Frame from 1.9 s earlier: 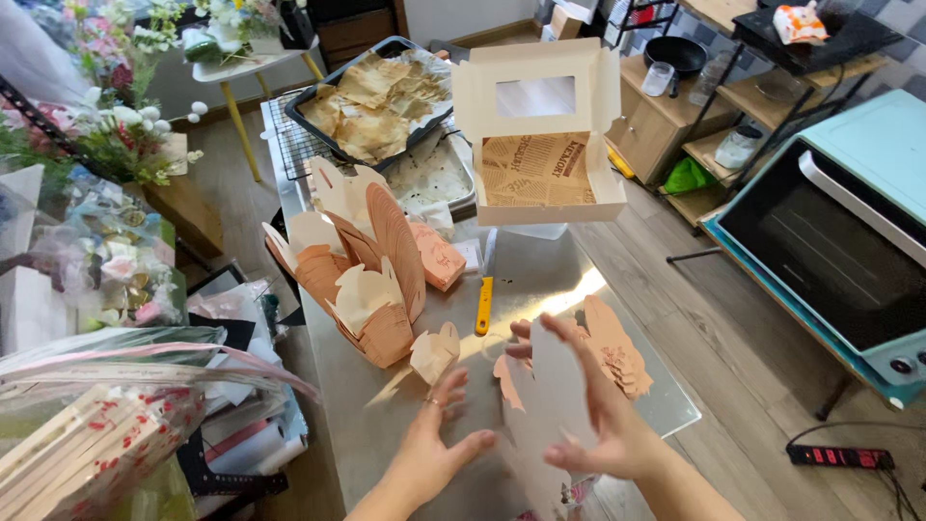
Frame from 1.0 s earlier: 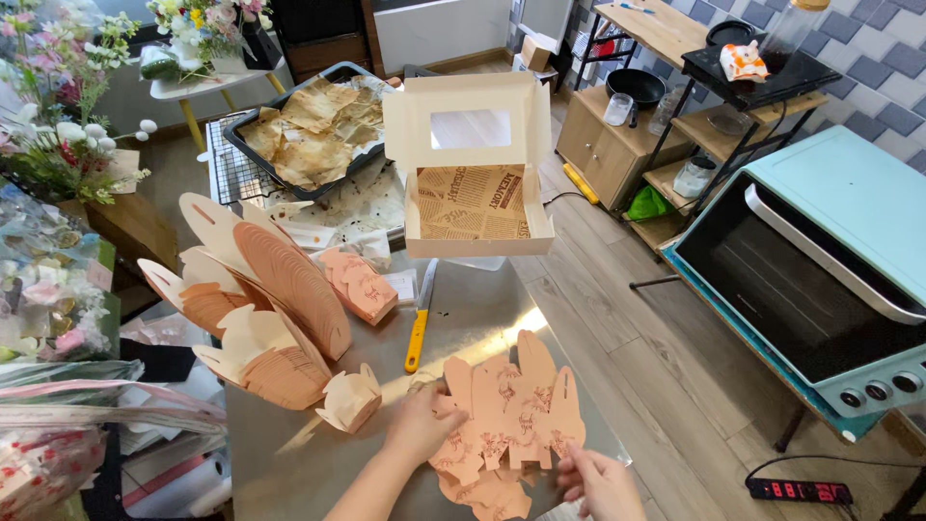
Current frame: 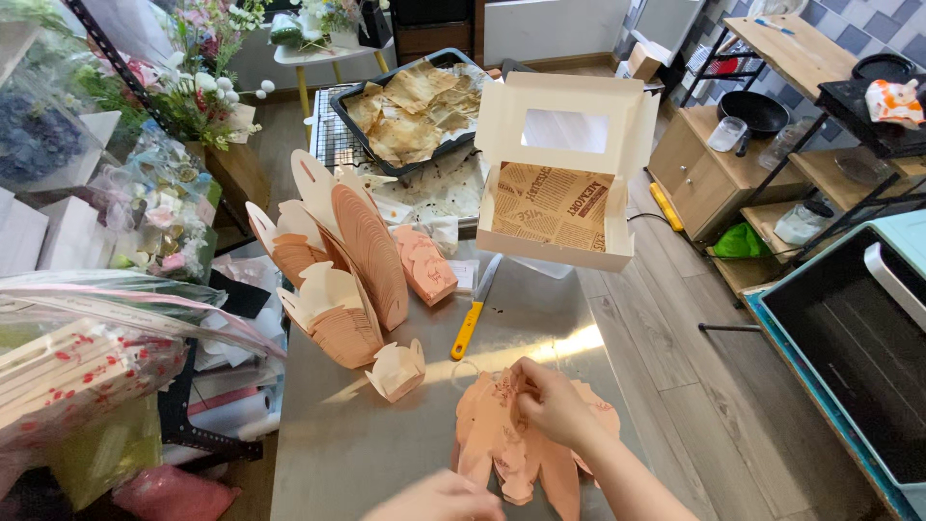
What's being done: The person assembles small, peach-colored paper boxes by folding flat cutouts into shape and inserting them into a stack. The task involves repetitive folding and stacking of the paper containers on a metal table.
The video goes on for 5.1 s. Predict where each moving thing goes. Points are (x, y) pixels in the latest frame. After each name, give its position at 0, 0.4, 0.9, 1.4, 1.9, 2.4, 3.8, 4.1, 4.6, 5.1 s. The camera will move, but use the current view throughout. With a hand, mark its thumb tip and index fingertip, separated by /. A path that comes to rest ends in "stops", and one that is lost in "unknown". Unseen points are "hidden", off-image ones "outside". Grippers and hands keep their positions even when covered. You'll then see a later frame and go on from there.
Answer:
stack of flat peach paper cutouts: (528, 441) (555, 450) (542, 432) (514, 427) (496, 414) (519, 430) (557, 518) stops
peach paper box cutout: hidden hidden hidden hidden hidden hidden (514, 403) (501, 401) (482, 365) (442, 365)
right hand: (523, 397)/(512, 383) (545, 374)/(534, 387) (557, 372)/(552, 385) (524, 423)/(525, 375) (546, 444)/(550, 407) (553, 467)/(555, 420) (536, 417)/(527, 393) (524, 419)/(521, 399) (516, 398)/(518, 397) (518, 393)/(524, 366)

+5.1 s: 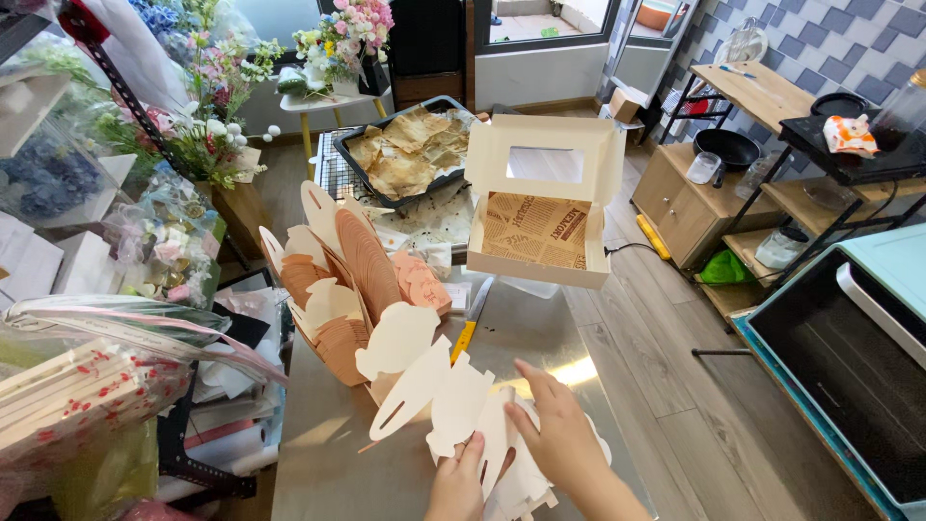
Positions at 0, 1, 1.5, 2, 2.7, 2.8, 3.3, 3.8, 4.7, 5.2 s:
peach paper box cutout: (441, 388) (488, 414) (482, 456) (486, 462) (500, 433) (508, 435) (516, 489) (495, 461) (493, 485) (481, 495)
left hand: (475, 434)/(482, 421) (510, 481)/(517, 457) (463, 428)/(483, 425) (478, 422)/(495, 420) (435, 407)/(453, 397) (431, 406)/(466, 392) (502, 502)/(488, 479) (471, 433)/(483, 421) (490, 478)/(489, 450) (488, 453)/(473, 441)
right hand: (512, 409)/(517, 383) (508, 399)/(509, 395) (500, 444)/(504, 429) (490, 423)/(493, 410) (555, 429)/(566, 412) (562, 437)/(551, 444) (535, 460)/(527, 438) (545, 459)/(532, 440) (509, 489)/(500, 431) (503, 479)/(522, 476)

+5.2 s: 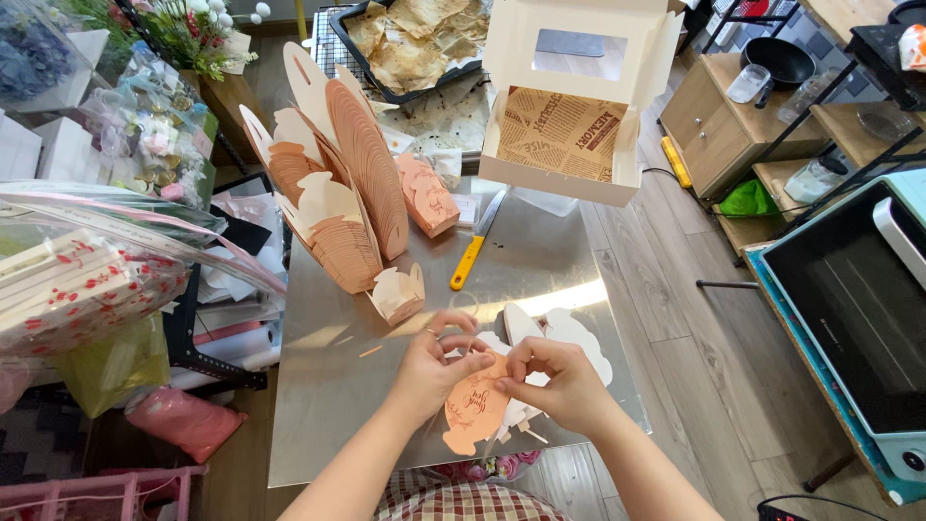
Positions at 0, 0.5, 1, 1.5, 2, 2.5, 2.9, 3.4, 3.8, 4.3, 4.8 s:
stack of flat peach paper cutouts: (557, 340) (557, 340) (557, 340) (557, 340) (557, 340) (557, 340) (557, 340) (509, 364) (540, 365) (536, 405) (536, 405)
peach paper box cutout: (476, 398) (488, 389) (488, 390) (493, 404) (493, 401) (437, 279) (380, 298) (396, 278) stops
peach paper box cutout: hidden hidden hidden hidden hidden hidden hidden hidden hidden (542, 356) (528, 337)
small folded peach paper box: (396, 295) (396, 295) (396, 295) (396, 295) (396, 295) (396, 295) (385, 316) (399, 305) stops
left hand: (487, 360)/(472, 348) (482, 358)/(484, 358) (479, 350)/(486, 354) (496, 376)/(474, 369) (503, 402)/(476, 391) (389, 330)/(367, 319) (400, 317)/(349, 279) (480, 378)/(471, 350) (500, 403)/(493, 361) (502, 404)/(480, 347) (520, 359)/(521, 345)
right hand: (501, 385)/(520, 383) (509, 367)/(521, 350) (523, 349)/(510, 357) (508, 363)/(498, 356) (508, 381)/(508, 360) (441, 319)/(443, 263) (384, 287)/(356, 281) (552, 359)/(593, 310) (573, 357)/(604, 332) (592, 341)/(595, 341) (579, 316)/(575, 303)

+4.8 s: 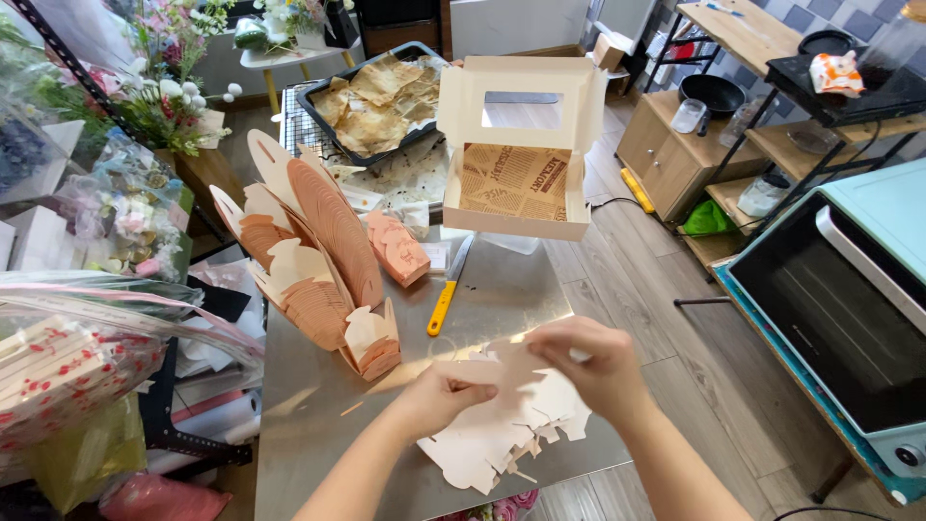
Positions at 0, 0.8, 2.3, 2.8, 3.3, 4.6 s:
peach paper box cutout: (499, 373) (499, 381) (463, 341) (478, 343) (464, 371) (472, 374)
left hand: (495, 395)/(498, 382) (472, 365)/(486, 364) (476, 374)/(492, 368) (485, 386)/(501, 381) (440, 354)/(461, 348) (388, 362)/(412, 343)
right hand: (540, 348)/(536, 336) (512, 380)/(507, 355) (513, 348)/(524, 330) (514, 343)/(515, 328) (491, 362)/(500, 350) (525, 375)/(527, 363)

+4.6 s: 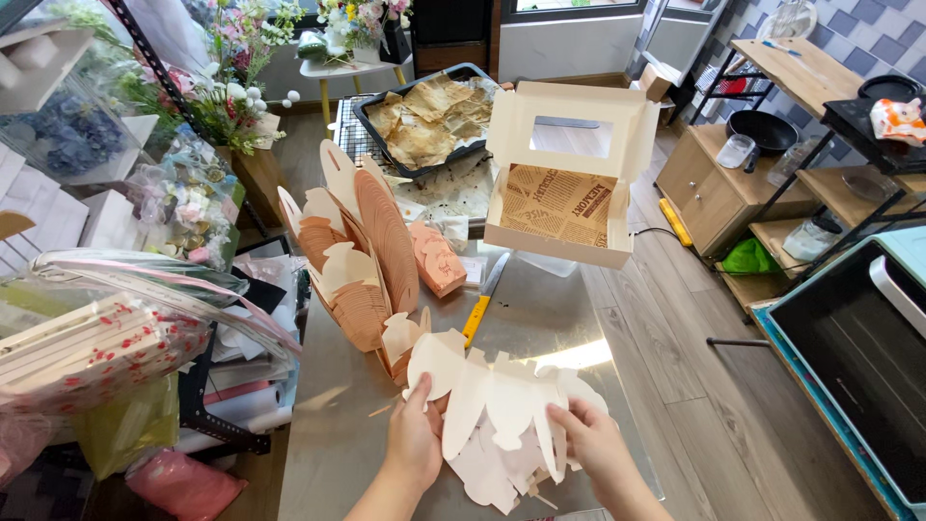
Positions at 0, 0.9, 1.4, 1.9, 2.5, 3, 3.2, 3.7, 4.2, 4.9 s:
peach paper box cutout: (499, 394) (512, 426) (502, 421) (498, 417) (484, 418) (486, 457) (486, 453) (489, 433) (484, 431) (446, 383)
left hand: (418, 373)/(442, 356) (495, 424)/(485, 418) (485, 388)/(496, 385) (491, 386)/(494, 385) (483, 398)/(484, 377) (495, 433)/(486, 407) (495, 434)/(480, 400) (484, 398)/(488, 402) (506, 425)/(481, 399) (416, 369)/(416, 367)
right hand: (552, 400)/(554, 388) (544, 406)/(538, 389) (550, 418)/(544, 402) (546, 415)/(537, 394) (534, 434)/(525, 386) (504, 433)/(522, 425) (509, 431)/(530, 423) (507, 397)/(501, 388) (499, 401)/(497, 394) (449, 404)/(461, 340)

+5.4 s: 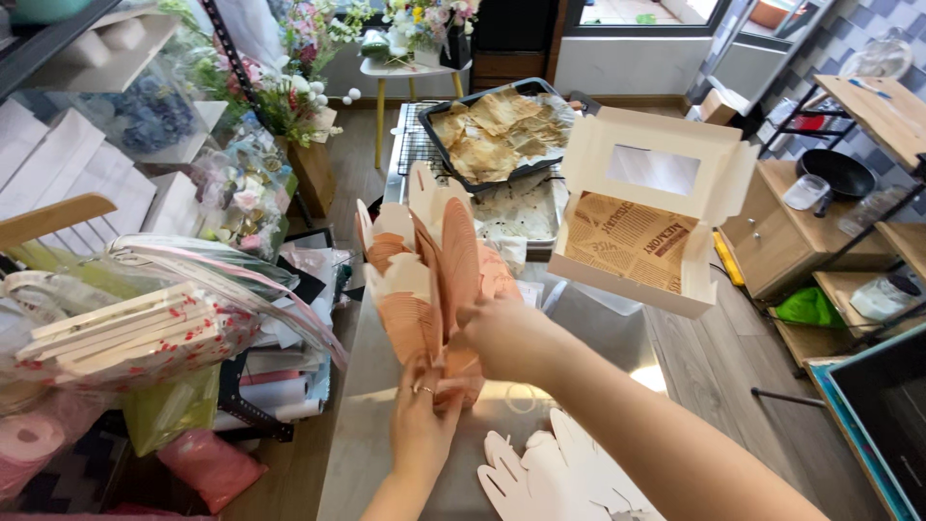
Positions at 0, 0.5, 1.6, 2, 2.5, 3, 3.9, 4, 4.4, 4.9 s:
peach paper box cutout: (463, 355) (439, 369) (442, 407) (458, 395) stops
peach paper box cutout: hidden hidden hidden hidden (610, 467) (584, 466) (607, 501) (597, 468) (660, 509) (522, 394)
small folded peach paper box: (457, 391) (446, 402) (444, 426) (456, 413) (460, 422) stops
left hand: (458, 393)/(440, 364) (470, 415)/(428, 370) (460, 441)/(442, 400) (454, 443)/(421, 410) (566, 483)/(550, 442) (576, 504)/(540, 423) (573, 451)/(586, 448) (575, 452)/(583, 451) (582, 480)/(615, 468) (556, 443)/(568, 437)
right hand: (490, 359)/(455, 348) (472, 405)/(435, 365) (462, 438)/(454, 413) (588, 462)/(624, 398) (644, 445)/(651, 439) (617, 451)/(626, 419) (618, 461)/(608, 438) (618, 454)/(611, 427) (640, 454)/(622, 435) (585, 441)/(588, 441)

